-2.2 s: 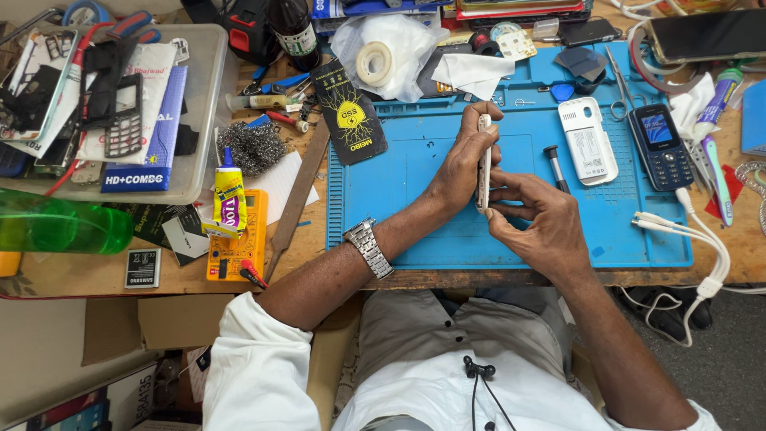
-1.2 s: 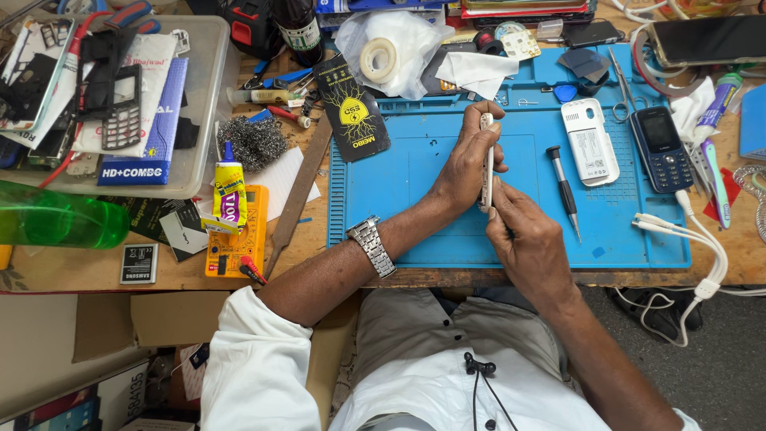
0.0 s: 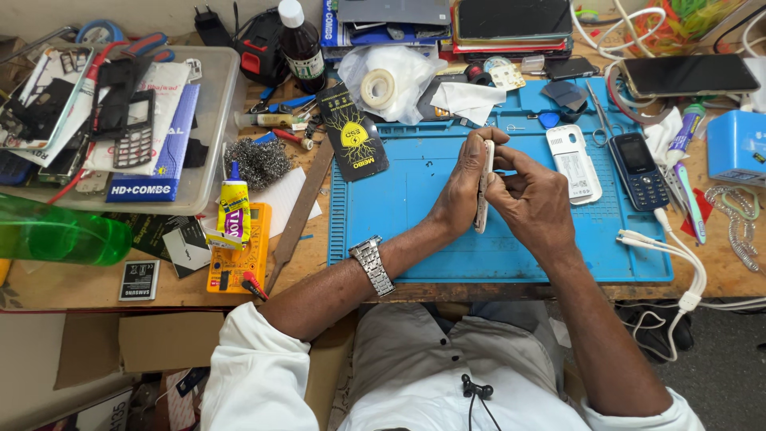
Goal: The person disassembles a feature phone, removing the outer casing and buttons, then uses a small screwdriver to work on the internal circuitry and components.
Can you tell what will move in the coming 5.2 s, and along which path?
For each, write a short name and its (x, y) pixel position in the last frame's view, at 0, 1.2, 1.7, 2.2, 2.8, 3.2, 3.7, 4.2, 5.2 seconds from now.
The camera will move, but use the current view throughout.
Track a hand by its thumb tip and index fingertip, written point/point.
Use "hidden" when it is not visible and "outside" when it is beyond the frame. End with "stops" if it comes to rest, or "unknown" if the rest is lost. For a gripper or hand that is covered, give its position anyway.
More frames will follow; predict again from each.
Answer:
white feature phone: (483, 186) (522, 164) (531, 179) (532, 182) (529, 190) (511, 208) (505, 208) stops
left hand: (472, 142)/(505, 139) (516, 196)/(540, 127) (517, 207)/(551, 143) (514, 210)/(552, 148) (524, 220)/(541, 149) (514, 250)/(523, 157) (500, 251)/(525, 164) stops
right hand: (492, 179)/(493, 151) (530, 180)/(540, 134) (544, 190)/(547, 157) (547, 189)/(550, 162) (553, 191)/(553, 176) (527, 237)/(526, 224) (519, 243)/(518, 232) (515, 249)/(516, 226) (517, 243)/(509, 206)

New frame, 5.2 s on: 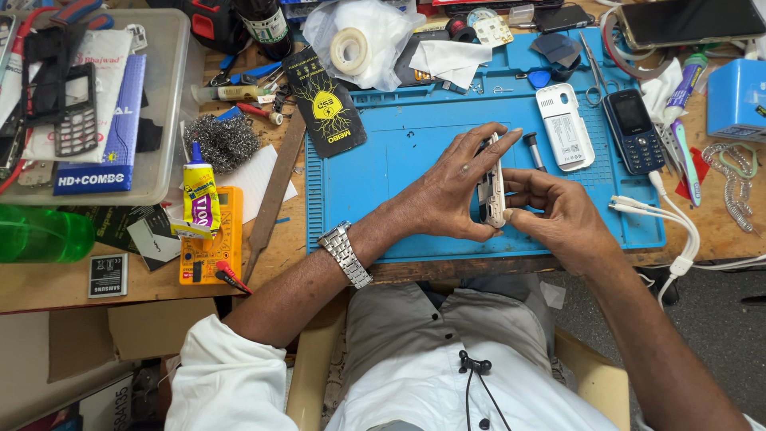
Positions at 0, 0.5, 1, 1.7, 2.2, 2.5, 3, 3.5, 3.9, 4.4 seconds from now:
white feature phone: (493, 183) (496, 185) (495, 185) (500, 186) (514, 169) (492, 124) (495, 139) (502, 159) stops
left hand: (490, 231)/(519, 133) (490, 232)/(519, 135) (493, 231)/(519, 136) (501, 235)/(523, 122) (476, 135)/(500, 138) (473, 130)/(505, 136) (478, 129)/(477, 99) (515, 198)/(523, 122) (510, 195)/(517, 123) (510, 199)/(519, 127)
right hand: (508, 218)/(499, 177) (513, 217)/(500, 176) (505, 206)/(496, 181) (511, 182)/(513, 141) (523, 178)/(500, 160) (500, 137)/(525, 94) (484, 188)/(489, 152) (526, 176)/(527, 129) (521, 179)/(524, 130) (526, 185)/(523, 138)

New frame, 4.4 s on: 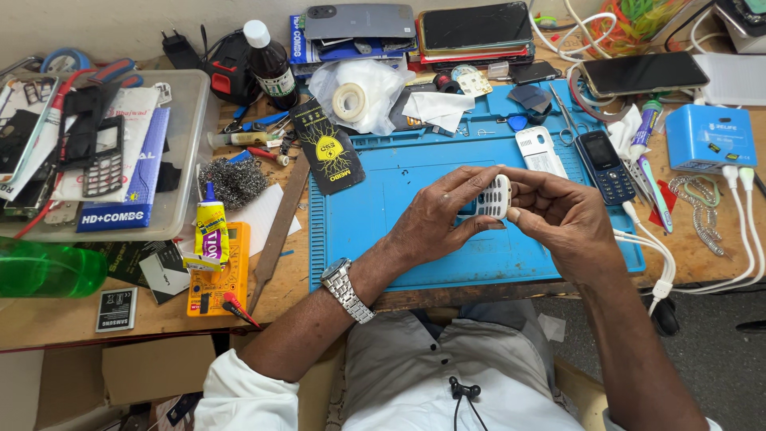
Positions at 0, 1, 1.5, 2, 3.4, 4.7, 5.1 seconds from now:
white feature phone: (491, 198) (503, 213) (469, 212) (459, 216) (459, 204) (476, 199) (476, 198)
left hand: (498, 230)/(502, 167) (506, 245)/(517, 182) (472, 177)/(479, 165) (467, 179)/(477, 172) (457, 181)/(460, 139) (485, 232)/(485, 145) (479, 225)/(484, 145)
right hand: (512, 217)/(507, 176) (527, 203)/(519, 195) (494, 248)/(492, 234) (472, 251)/(471, 212) (475, 200)/(482, 169) (481, 211)/(486, 149) (480, 212)/(491, 147)

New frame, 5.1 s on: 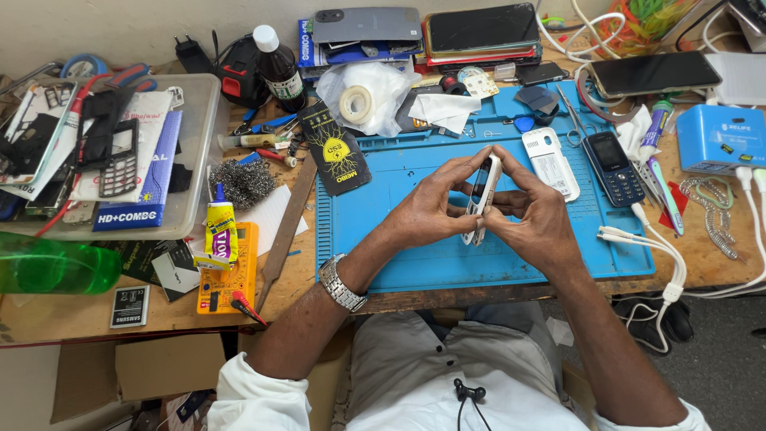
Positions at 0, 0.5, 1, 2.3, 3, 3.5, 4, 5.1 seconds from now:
white feature phone: (482, 199) (478, 203) (478, 204) (482, 208) (485, 204) (487, 208) (488, 216) (433, 171)
small black and silver screwdriver: hidden hidden hidden hidden hidden hidden (522, 181) (522, 211)
left hand: (485, 226)/(491, 147) (486, 224)/(487, 150) (486, 225)/(488, 154) (484, 230)/(493, 161) (460, 236)/(512, 167) (461, 237)/(513, 173) (460, 238)/(519, 183) (405, 153)/(448, 128)
right hand: (486, 213)/(498, 149) (492, 190)/(491, 152) (492, 196)/(491, 158) (510, 178)/(500, 165) (512, 220)/(516, 184) (517, 223)/(518, 188) (517, 232)/(521, 202) (508, 216)/(517, 189)

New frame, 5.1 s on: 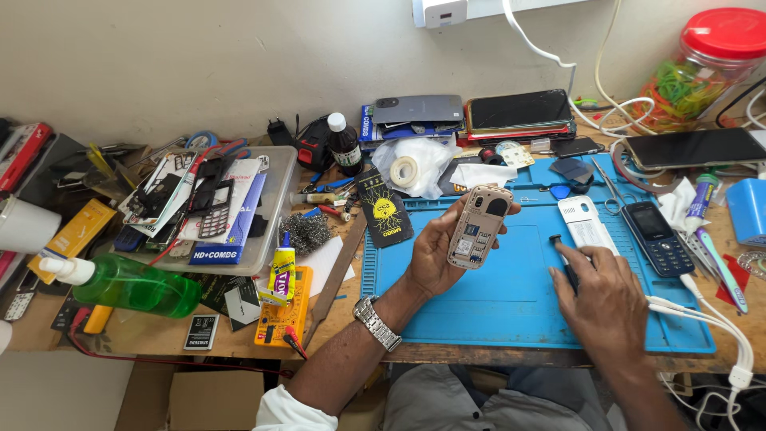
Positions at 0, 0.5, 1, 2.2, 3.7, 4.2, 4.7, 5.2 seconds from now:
white feature phone: (479, 227) (481, 247) (491, 260) (490, 261) (428, 246) stops
small black and silver screwdriver: (570, 273) (609, 237) (543, 229) (526, 214) (482, 232) stops
left hand: (454, 210)/(494, 191) (461, 207)/(492, 198) (478, 215)/(509, 216) (478, 219)/(505, 221) (447, 206)/(461, 208) stops
right hand: (555, 276)/(563, 251) (591, 250)/(622, 206) (522, 238)/(563, 199) (506, 224)/(523, 186) (482, 240)/(485, 228) (478, 236)/(488, 226) stops

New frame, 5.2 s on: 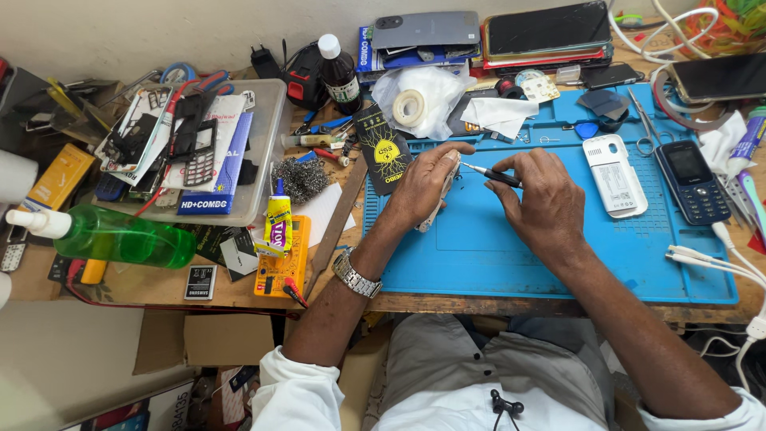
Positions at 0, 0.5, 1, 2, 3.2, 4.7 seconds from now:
white feature phone: (438, 193) (439, 195) (440, 194) (441, 196) (447, 199) (509, 201)
small black and silver screwdriver: (497, 176) (498, 178) (496, 180) (494, 180) (505, 199) hidden
left hand: (454, 155)/(472, 154) (455, 154)/(473, 155) (456, 153)/(472, 154) (457, 155)/(473, 155) (457, 192)/(464, 176) (497, 181)/(498, 151)
right hand: (488, 186)/(503, 174) (485, 185)/(504, 166) (482, 188)/(494, 164) (484, 183)/(493, 173) (494, 207)/(504, 195) (520, 205)/(530, 159)

